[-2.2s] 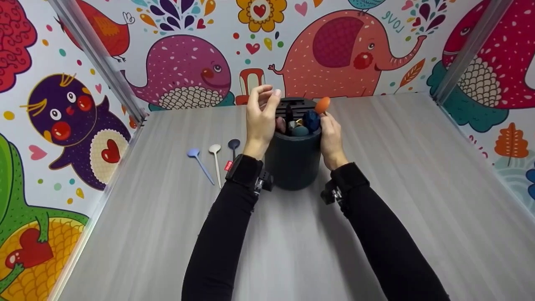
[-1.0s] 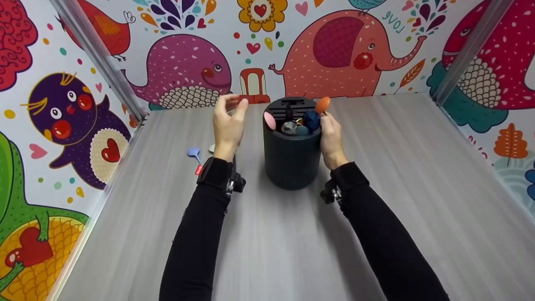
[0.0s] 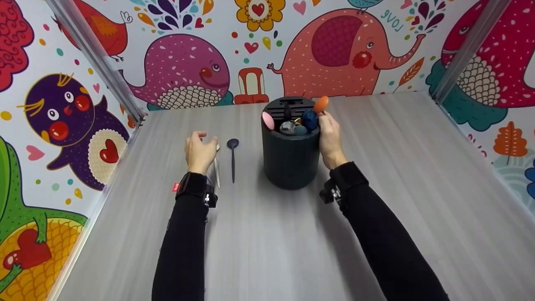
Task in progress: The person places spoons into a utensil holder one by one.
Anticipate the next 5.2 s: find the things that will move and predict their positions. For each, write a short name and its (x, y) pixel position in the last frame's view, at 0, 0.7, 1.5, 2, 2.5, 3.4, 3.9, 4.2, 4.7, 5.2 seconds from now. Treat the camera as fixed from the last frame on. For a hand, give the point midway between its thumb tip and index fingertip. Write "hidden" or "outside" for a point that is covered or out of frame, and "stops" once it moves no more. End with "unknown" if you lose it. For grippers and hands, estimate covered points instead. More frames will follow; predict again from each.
white plastic spoon: (217, 149) (217, 149) (217, 148) (227, 145) (228, 139) (232, 106) (231, 88) (234, 78) (234, 63) (243, 56)
left hand: (210, 140) (213, 158) (216, 169) (220, 167) (223, 156) (233, 130) (239, 112) (243, 102) (247, 91) (258, 84)

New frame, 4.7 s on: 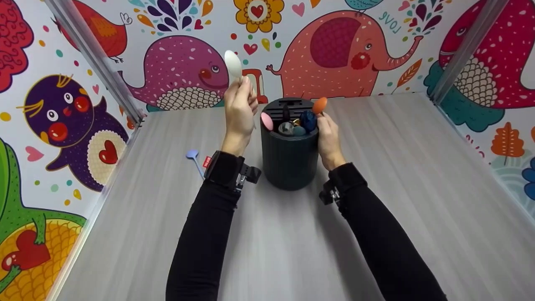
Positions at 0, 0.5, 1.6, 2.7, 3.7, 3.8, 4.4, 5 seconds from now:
white plastic spoon: (233, 64) (242, 57) (260, 79) (275, 118) stops
left hand: (247, 92) (258, 85) (273, 94) (262, 88) (239, 102) (237, 106) (228, 132) (231, 147)

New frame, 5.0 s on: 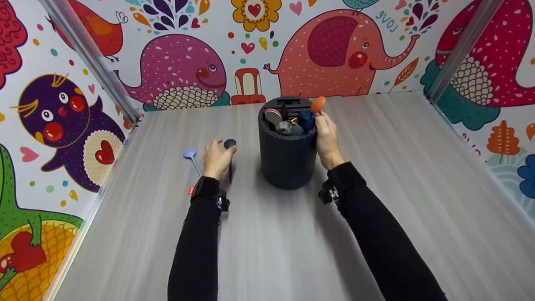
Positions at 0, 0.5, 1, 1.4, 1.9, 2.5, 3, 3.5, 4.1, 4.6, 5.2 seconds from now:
dark navy plastic spoon: (230, 144) (230, 144) (232, 145) (235, 146) (244, 153) (245, 157) (242, 158) (241, 143) (243, 122) (244, 105) (244, 89)
left hand: (229, 146) (232, 159) (231, 167) (230, 167) (233, 169) (235, 171) (236, 171) (239, 158) (240, 141) (242, 128) (247, 113)

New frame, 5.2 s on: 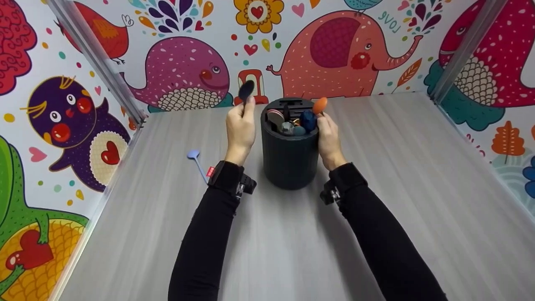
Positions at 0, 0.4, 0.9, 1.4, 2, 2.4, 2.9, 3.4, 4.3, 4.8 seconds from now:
dark navy plastic spoon: (246, 90) (241, 82) (250, 71) (255, 64) (253, 70) (251, 74) (254, 81) (261, 96) (272, 120) (272, 120)
left hand: (249, 113) (249, 105) (258, 95) (262, 89) (264, 94) (266, 94) (271, 99) (274, 99) (259, 102) (244, 104)

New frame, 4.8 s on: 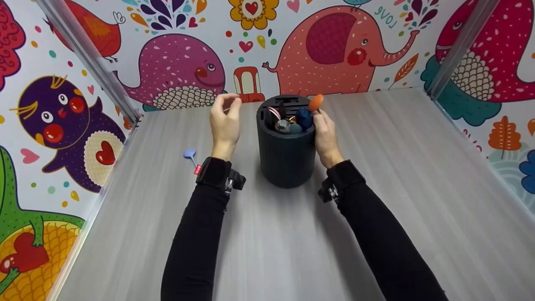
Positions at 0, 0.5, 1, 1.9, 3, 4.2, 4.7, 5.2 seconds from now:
light blue plastic spoon: (190, 153) (190, 153) (190, 153) hidden (196, 153) (212, 154) (219, 149) (222, 133)
left hand: (239, 102) (223, 116) (210, 131) (202, 154) (199, 169) (206, 170) (214, 163) (222, 153)

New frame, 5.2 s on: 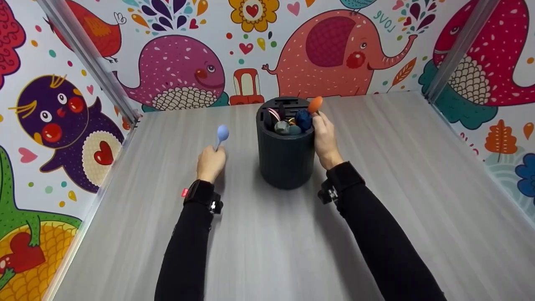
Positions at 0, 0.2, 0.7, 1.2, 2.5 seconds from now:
light blue plastic spoon: (222, 134) (227, 122) (234, 103) (232, 86) (242, 60)
left hand: (221, 154) (226, 144) (235, 127) (239, 110) (257, 89)

